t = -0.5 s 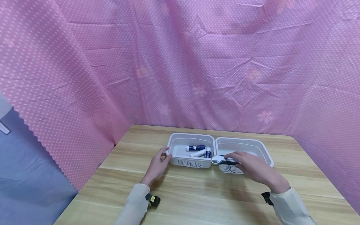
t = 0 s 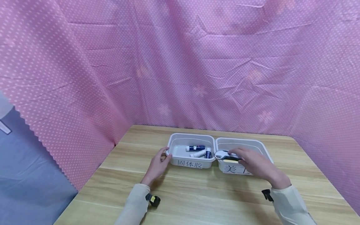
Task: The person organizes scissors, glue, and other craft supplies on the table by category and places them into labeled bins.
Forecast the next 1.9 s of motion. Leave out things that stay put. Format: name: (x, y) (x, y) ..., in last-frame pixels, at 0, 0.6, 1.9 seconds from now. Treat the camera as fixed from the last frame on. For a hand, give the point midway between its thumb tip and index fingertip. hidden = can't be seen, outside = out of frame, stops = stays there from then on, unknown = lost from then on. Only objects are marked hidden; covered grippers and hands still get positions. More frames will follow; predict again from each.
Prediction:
white and black utility knife: (228, 156) (233, 151) (237, 154)
right hand: (231, 157) (235, 153) (239, 156)

